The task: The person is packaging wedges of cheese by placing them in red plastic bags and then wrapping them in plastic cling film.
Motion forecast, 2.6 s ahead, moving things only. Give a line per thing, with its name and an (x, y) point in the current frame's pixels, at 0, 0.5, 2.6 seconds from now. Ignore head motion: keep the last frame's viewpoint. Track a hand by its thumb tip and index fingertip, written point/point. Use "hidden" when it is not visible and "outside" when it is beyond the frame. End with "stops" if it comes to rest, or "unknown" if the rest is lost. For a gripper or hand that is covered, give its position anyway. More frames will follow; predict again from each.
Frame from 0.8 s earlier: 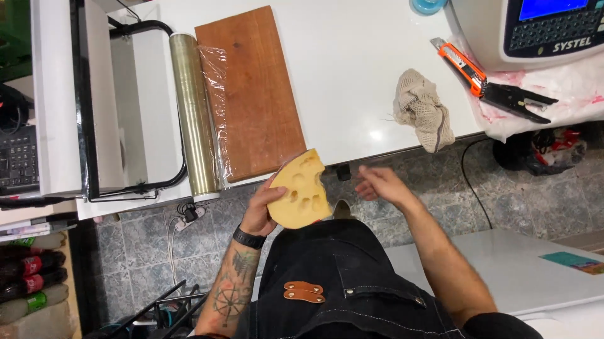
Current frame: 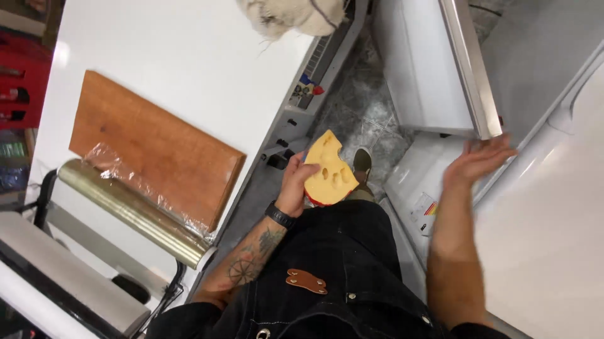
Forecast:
yellow cheese wedge with holes: (328, 171) (329, 93) hidden
steel-edged fridge door: (439, 71) (424, 91) hidden
left hand: (316, 165)/(310, 154) (293, 108)/(271, 79) outside
right hand: (505, 150)/(484, 123) (325, 100)/(337, 92) outside

